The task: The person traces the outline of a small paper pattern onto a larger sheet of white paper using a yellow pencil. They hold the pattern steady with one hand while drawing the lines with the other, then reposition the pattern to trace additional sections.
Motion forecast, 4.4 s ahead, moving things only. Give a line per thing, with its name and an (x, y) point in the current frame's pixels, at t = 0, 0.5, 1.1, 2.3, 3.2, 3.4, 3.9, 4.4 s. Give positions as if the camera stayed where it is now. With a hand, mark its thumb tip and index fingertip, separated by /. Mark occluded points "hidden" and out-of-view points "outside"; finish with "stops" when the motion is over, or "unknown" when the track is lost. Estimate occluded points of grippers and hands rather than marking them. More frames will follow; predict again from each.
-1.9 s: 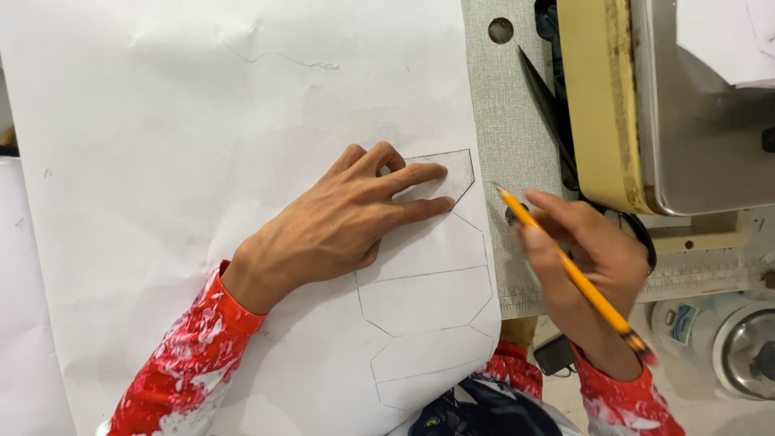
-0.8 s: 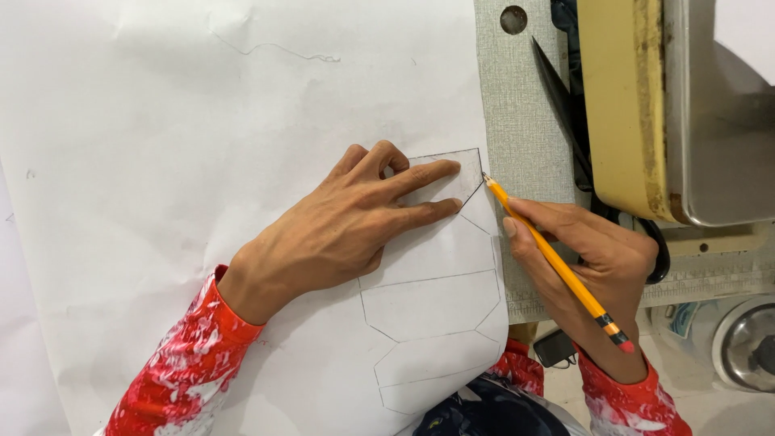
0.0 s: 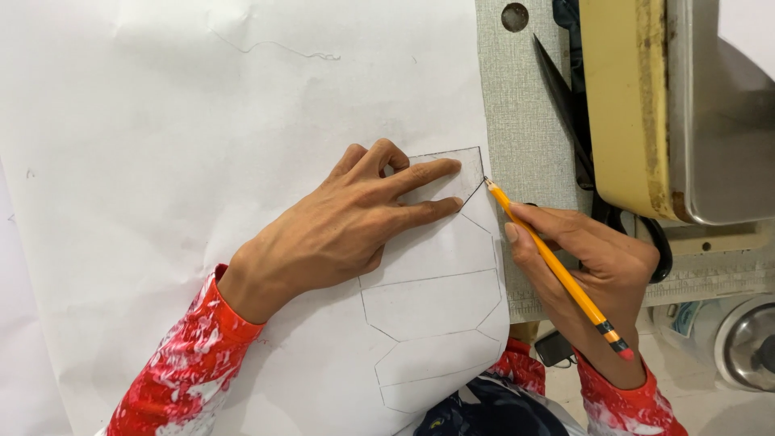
yellow pencil: (558, 268) (549, 246) (559, 269) (603, 181) (620, 172) (604, 179) (615, 214) (495, 185)
right hand: (513, 227)/(517, 204) (503, 209)/(509, 183) (513, 226)/(517, 203) (508, 187)/(505, 195) (516, 173)/(514, 185) (506, 183)/(505, 191) (520, 174)/(513, 165) (460, 189)/(485, 188)

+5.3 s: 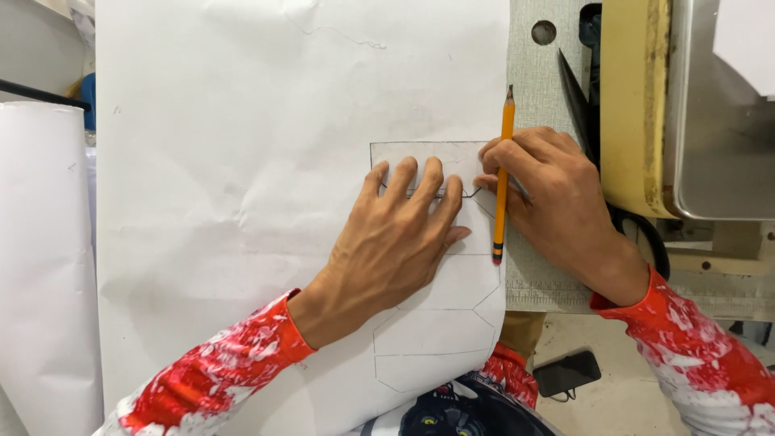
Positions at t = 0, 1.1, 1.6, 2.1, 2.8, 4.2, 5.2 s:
yellow pencil: (504, 176) (469, 111) (466, 112) (533, 118) (560, 127) (490, 163) (425, 199)
left hand: (467, 229)/(451, 179) (472, 250)/(453, 173) (473, 252)/(455, 174) (477, 250)/(451, 175) (479, 248)/(455, 172) (428, 203)/(450, 181) (366, 177)/(401, 171)
right hand: (476, 172)/(493, 171) (414, 130)/(409, 119) (406, 129)/(403, 128) (463, 126)/(459, 135) (506, 131)/(507, 142) (472, 153)/(457, 151) (453, 185)/(428, 164)

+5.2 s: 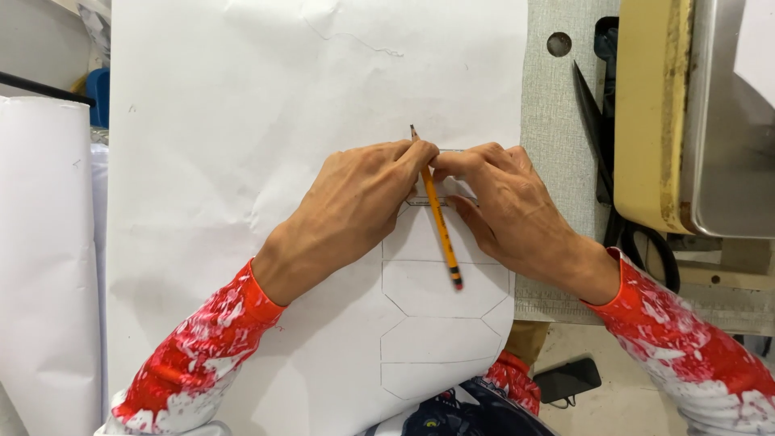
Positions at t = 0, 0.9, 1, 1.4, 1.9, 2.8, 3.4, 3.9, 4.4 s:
yellow pencil: (436, 208) (366, 222) (305, 203) (316, 229) (338, 227) (342, 230) (338, 261) stops
left hand: (377, 185)/(413, 180) (401, 173)/(400, 164) (384, 159)/(386, 151) (364, 177)/(369, 163) (371, 176)/(375, 168) (374, 176)/(377, 170) (376, 204)/(379, 195) (385, 210)/(385, 206) (398, 218)/(398, 218)
right hand: (464, 194)/(440, 174) (468, 182)/(407, 186) (470, 183)/(418, 192) (474, 180)/(408, 185) (474, 183)/(406, 188) (471, 186)/(405, 188) (463, 187)/(409, 191) (469, 186)/(407, 189) (470, 186)/(407, 188)

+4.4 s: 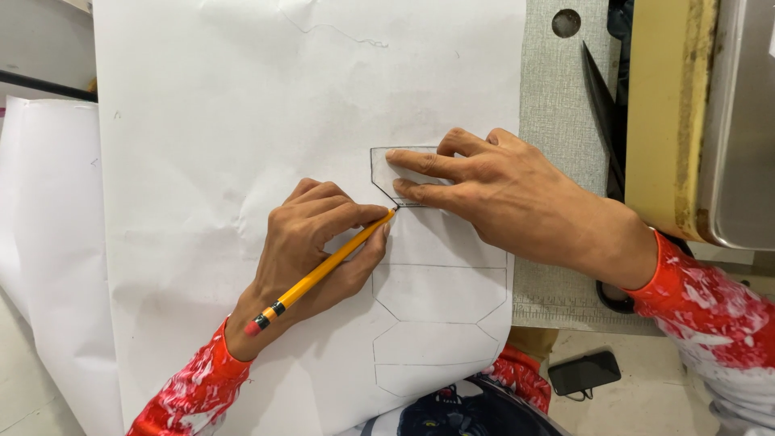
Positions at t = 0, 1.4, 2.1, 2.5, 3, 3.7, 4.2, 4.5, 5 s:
yellow pencil: (322, 270) (321, 257) (316, 246) (285, 215) (259, 199) (296, 108) (368, 92) (300, 70) (340, 100)
small paper pattern: (430, 176) (430, 175) (429, 176) (431, 176) (431, 177) (459, 146) (440, 153) (395, 115) (418, 120)
large white paper sheet: (311, 201) (311, 201) (311, 201) (311, 201) (311, 201) (311, 201) (299, 214) (272, 195) (292, 201)
left hand: (385, 222)/(385, 223) (384, 220)/(386, 221) (379, 213)/(382, 217) (355, 187)/(355, 193) (342, 161)/(343, 163) (363, 88)/(339, 60) (418, 159)/(405, 40) (368, 116)/(339, 13) (389, 104)/(378, 39)
right hand: (466, 185)/(398, 188) (461, 186)/(398, 188) (462, 188)/(397, 188) (467, 188)/(398, 191) (464, 189)/(399, 192) (428, 133)/(496, 94) (444, 111)/(489, 106) (485, 87)/(465, 83) (464, 155)/(455, 131)

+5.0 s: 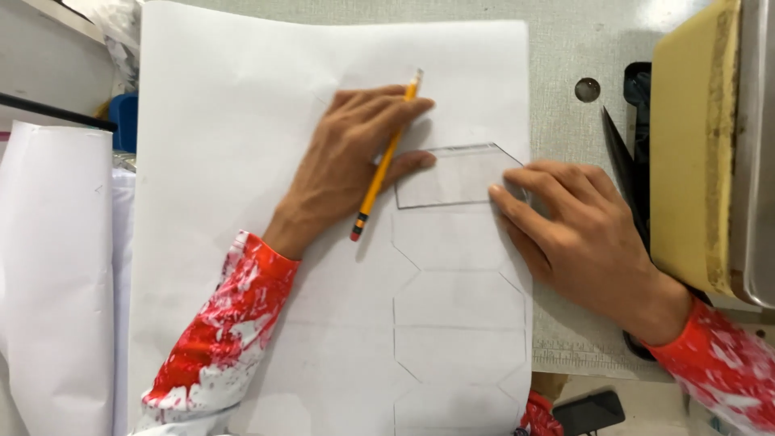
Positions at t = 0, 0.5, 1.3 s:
yellow pencil: (387, 155) (398, 171) (386, 177)
small paper pattern: (460, 177) (466, 194) (460, 195)
left hand: (436, 161)/(428, 103) (447, 188)/(447, 126) (438, 190)/(432, 130)
right hand: (502, 210)/(494, 188) (535, 217)/(511, 197) (542, 209)/(508, 203)

